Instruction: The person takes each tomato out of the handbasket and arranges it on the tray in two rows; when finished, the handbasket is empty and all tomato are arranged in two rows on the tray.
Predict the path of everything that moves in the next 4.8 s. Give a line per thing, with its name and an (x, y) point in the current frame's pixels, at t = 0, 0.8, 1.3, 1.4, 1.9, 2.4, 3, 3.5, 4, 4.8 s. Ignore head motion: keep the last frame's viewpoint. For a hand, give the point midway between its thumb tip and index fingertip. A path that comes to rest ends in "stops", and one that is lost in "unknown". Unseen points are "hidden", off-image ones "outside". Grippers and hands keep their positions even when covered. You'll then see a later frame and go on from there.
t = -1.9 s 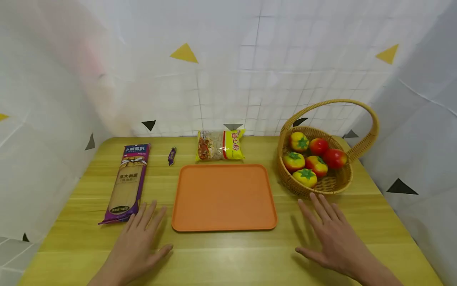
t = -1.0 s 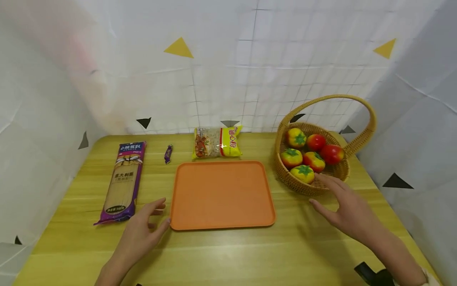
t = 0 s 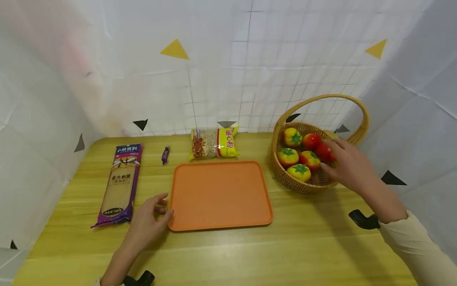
red tomato: (326, 153) (325, 152) (324, 153) (324, 152) (325, 150) (320, 147) (312, 150) (299, 155) (283, 165) (269, 177)
right hand: (327, 155) (326, 152) (326, 156) (326, 155) (327, 152) (322, 150) (313, 151) (302, 158) (286, 168) (272, 180)

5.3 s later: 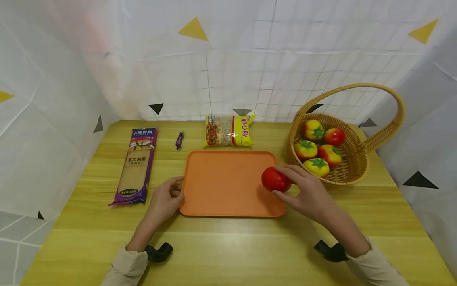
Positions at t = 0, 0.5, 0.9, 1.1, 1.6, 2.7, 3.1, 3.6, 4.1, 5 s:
red tomato: (276, 180) (271, 185) (267, 190) (266, 192) (267, 194) (268, 198) stops
right hand: (279, 182) (274, 188) (271, 192) (270, 193) (271, 196) (275, 195) (282, 188) (299, 174) (318, 167) (323, 162)

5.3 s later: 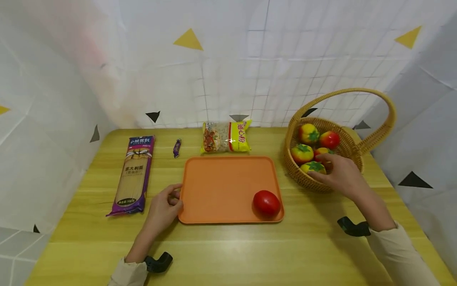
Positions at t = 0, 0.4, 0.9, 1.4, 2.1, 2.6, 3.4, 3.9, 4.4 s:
yellow-red tomato with green stem: (313, 169) (314, 169) (314, 169) (318, 168) (319, 164) (318, 164) (301, 171) (287, 177) (271, 180)
right hand: (318, 167) (314, 166) (315, 167) (318, 166) (318, 163) (317, 164) (300, 171) (286, 177) (270, 181)

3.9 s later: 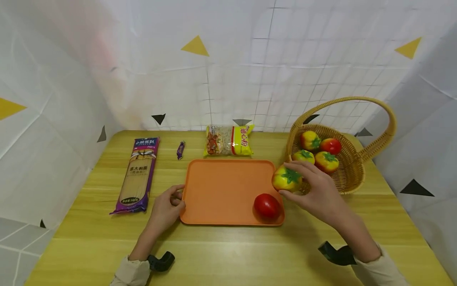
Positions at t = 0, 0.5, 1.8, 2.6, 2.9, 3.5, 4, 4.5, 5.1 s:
yellow-red tomato with green stem: (288, 180) (272, 182) (240, 195) (232, 202) stops
right hand: (287, 181) (271, 184) (239, 197) (231, 204) (230, 204) (237, 202) (247, 195) (259, 185) (275, 178)

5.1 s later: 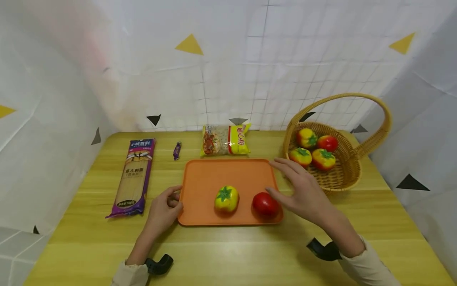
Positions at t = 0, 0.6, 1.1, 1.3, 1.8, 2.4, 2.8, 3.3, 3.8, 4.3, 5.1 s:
right hand: (273, 177) (291, 170) (303, 165) (308, 164) (319, 158) (327, 157) (327, 155) (327, 156) (325, 157) (326, 158) (329, 159)

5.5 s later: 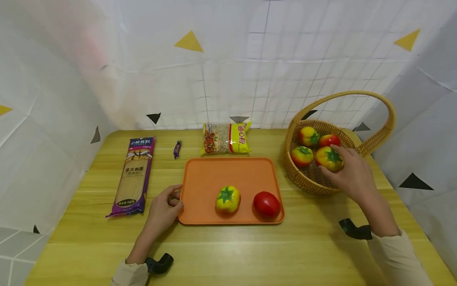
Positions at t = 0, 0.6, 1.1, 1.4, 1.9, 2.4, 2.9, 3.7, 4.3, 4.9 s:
yellow-red tomato with green stem: (329, 159) (324, 160) (314, 163) (307, 162) (295, 164) (281, 165) (271, 167) (253, 171) (235, 175) (218, 182)
right hand: (331, 158) (324, 160) (315, 162) (308, 163) (296, 164) (283, 166) (273, 169) (254, 174) (236, 178) (222, 184)

